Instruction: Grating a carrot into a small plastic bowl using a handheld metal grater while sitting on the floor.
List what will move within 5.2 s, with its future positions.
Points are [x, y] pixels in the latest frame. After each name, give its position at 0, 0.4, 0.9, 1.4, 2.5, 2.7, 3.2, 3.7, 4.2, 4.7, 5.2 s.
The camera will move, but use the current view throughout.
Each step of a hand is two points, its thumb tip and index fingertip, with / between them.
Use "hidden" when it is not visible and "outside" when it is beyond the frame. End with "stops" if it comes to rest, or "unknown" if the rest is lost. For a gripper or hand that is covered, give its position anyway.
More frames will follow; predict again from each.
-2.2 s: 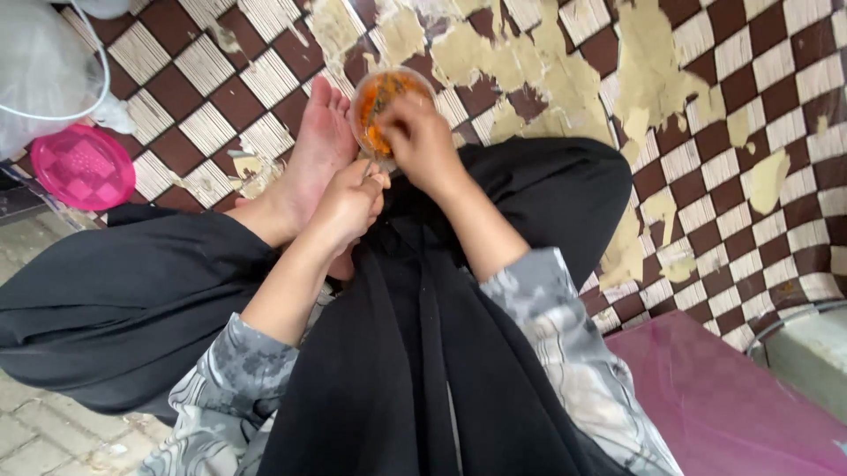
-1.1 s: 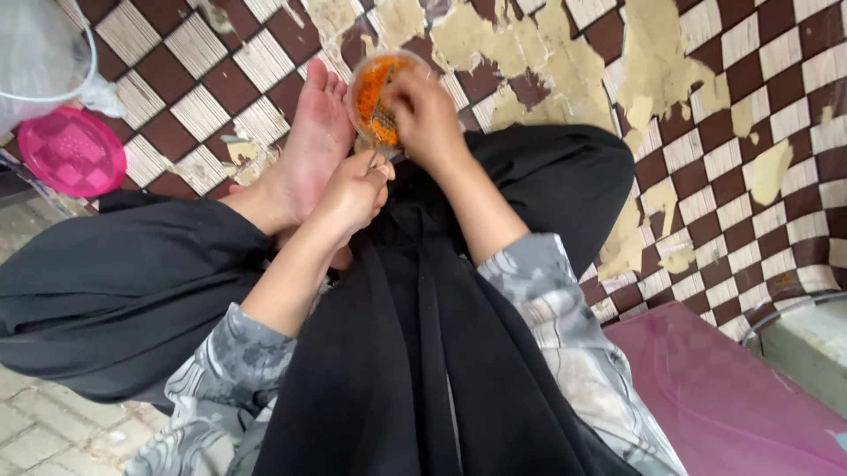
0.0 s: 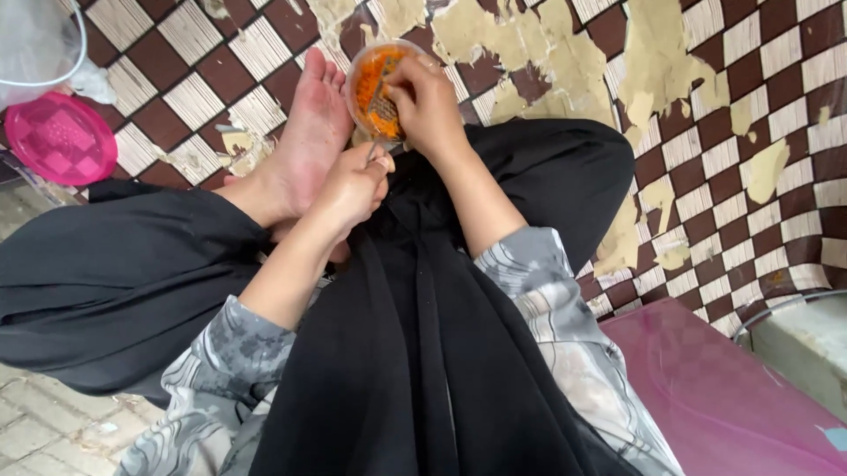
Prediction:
small carrot piece: [388, 86] [381, 102] [383, 100] [385, 97] [389, 109] [387, 111] hidden hidden hidden [398, 90] [388, 95]
right hand: [394, 93]/[393, 99] [387, 100]/[389, 106] [393, 97]/[395, 101] [390, 95]/[392, 101] [399, 113]/[397, 108] [401, 115]/[393, 116] [405, 110]/[399, 113] [409, 109]/[402, 107] [410, 104]/[404, 104] [401, 90]/[397, 85] [400, 98]/[391, 93]

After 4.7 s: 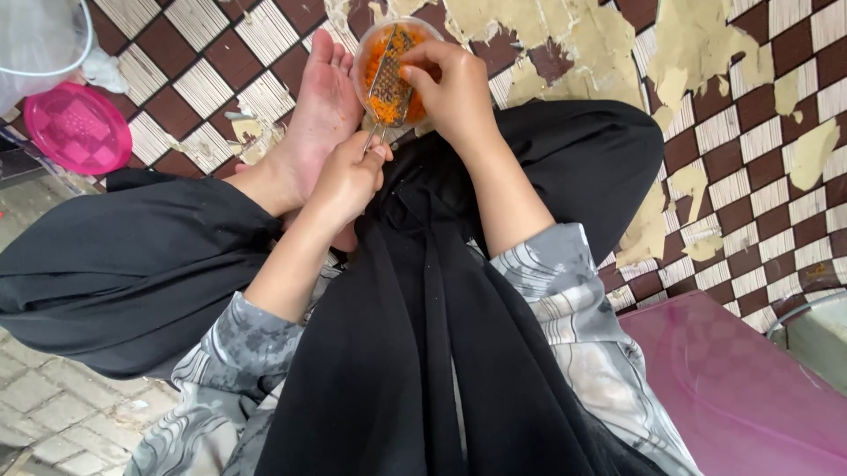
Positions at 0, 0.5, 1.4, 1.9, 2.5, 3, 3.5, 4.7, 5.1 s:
left hand: [380, 149]/[386, 162] [380, 149]/[386, 159] [380, 149]/[386, 159] [331, 74]/[343, 94] [366, 116]/[377, 128] [382, 152]/[387, 160] [384, 132]/[390, 143] [385, 149]/[391, 159] [382, 149]/[388, 160]
right hand: [407, 68]/[402, 62] [406, 76]/[396, 71] [405, 85]/[396, 88] [402, 95]/[397, 99] [419, 83]/[407, 82] [413, 85]/[401, 83] [414, 78]/[409, 80] [406, 79]/[404, 83] [407, 67]/[408, 71]

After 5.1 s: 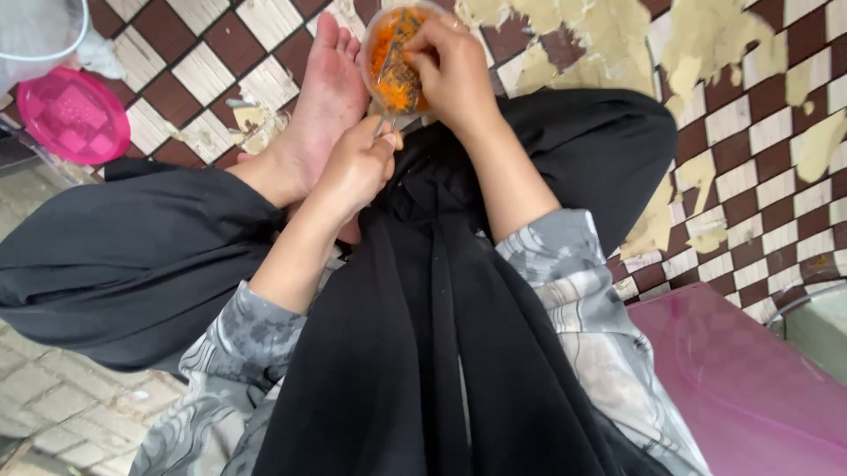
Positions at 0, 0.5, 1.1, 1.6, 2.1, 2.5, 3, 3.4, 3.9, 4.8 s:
right hand: [417, 49]/[418, 53] [424, 60]/[416, 50] [415, 68]/[406, 69] [416, 65]/[410, 72] [412, 63]/[409, 56] [417, 71]/[412, 73] [420, 79]/[412, 78] [428, 80]/[416, 72] [426, 74]/[413, 70] [421, 57]/[419, 59]

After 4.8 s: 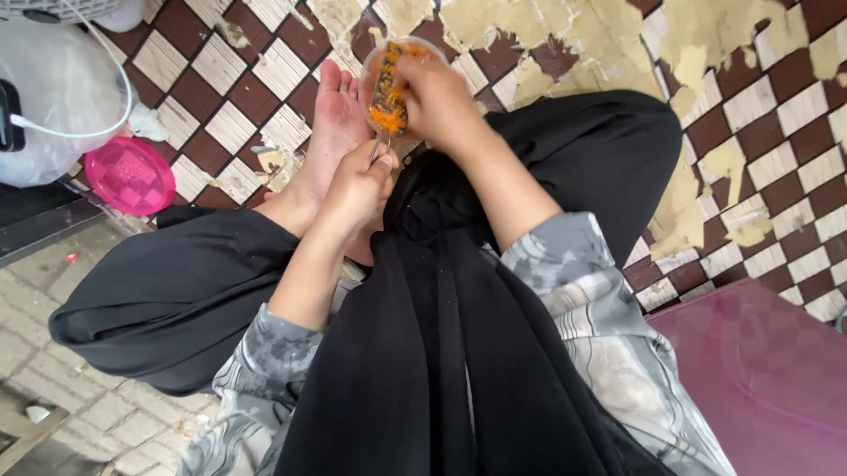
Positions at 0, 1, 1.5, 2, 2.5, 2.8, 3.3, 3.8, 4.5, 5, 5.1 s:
small carrot piece: hidden [399, 86] [394, 86] [391, 94] [390, 111] [390, 111] [397, 101] [400, 93] [398, 104] [395, 111] [395, 100]
right hand: [413, 89]/[410, 91] [406, 89]/[402, 87] [401, 91]/[396, 85] [402, 94]/[392, 94] [409, 108]/[395, 110] [399, 108]/[395, 109] [402, 99]/[400, 99] [403, 91]/[402, 91] [411, 104]/[393, 104] stops

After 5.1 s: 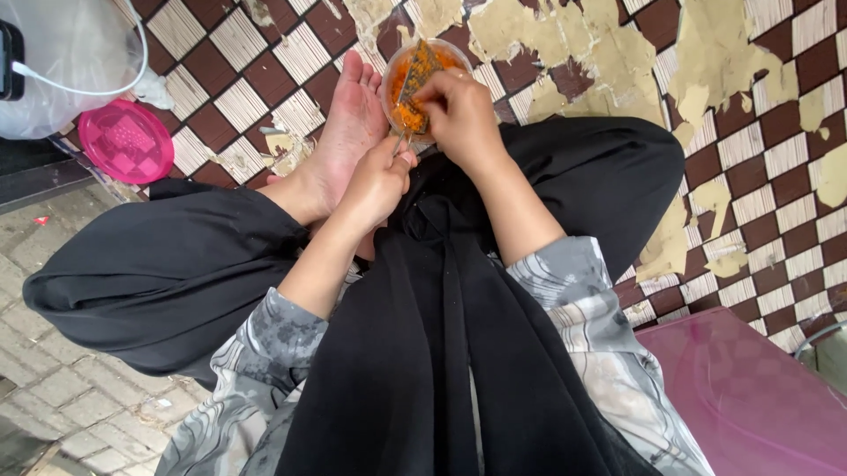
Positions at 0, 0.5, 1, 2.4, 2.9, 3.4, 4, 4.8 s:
small carrot piece: [417, 99] [422, 93] hidden [421, 90] [422, 94] [421, 94] [417, 97] [426, 83]
right hand: [430, 105]/[419, 107] [434, 101]/[421, 103] [435, 104]/[422, 103] [439, 99]/[427, 101] [437, 98]/[425, 102] [436, 97]/[424, 98] [429, 98]/[420, 95] [433, 85]/[423, 80]

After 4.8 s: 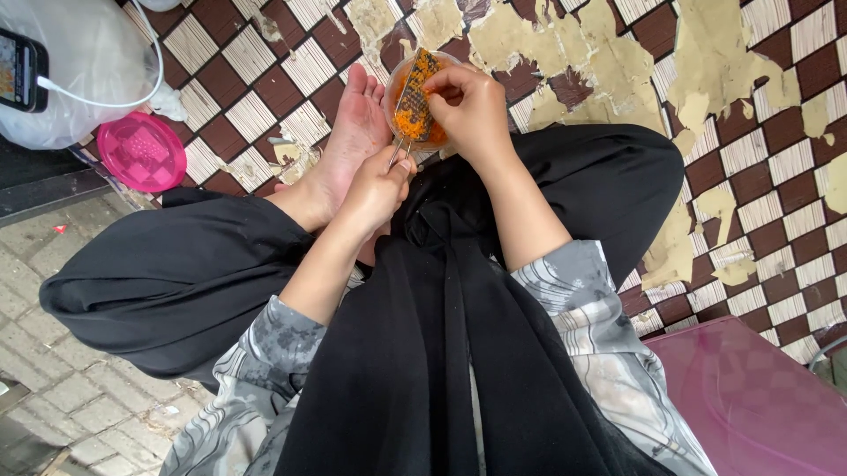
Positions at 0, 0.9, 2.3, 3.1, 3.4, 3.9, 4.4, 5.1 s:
handheld metal grater: [414, 95] [416, 97] [416, 94] [407, 95] [410, 106] [418, 117] [435, 115] [450, 103]
left hand: [407, 162]/[413, 170] [406, 165]/[409, 171] [407, 164]/[411, 174] [392, 168]/[400, 178] [397, 173]/[402, 183] [405, 165]/[410, 173] [429, 159]/[417, 161] [442, 165]/[432, 154]
right hand: [434, 94]/[424, 89] [433, 107]/[427, 107] [437, 104]/[433, 109] [456, 99]/[437, 81] [467, 105]/[439, 72] [483, 126]/[438, 65] [485, 146]/[430, 95] [480, 139]/[429, 93]

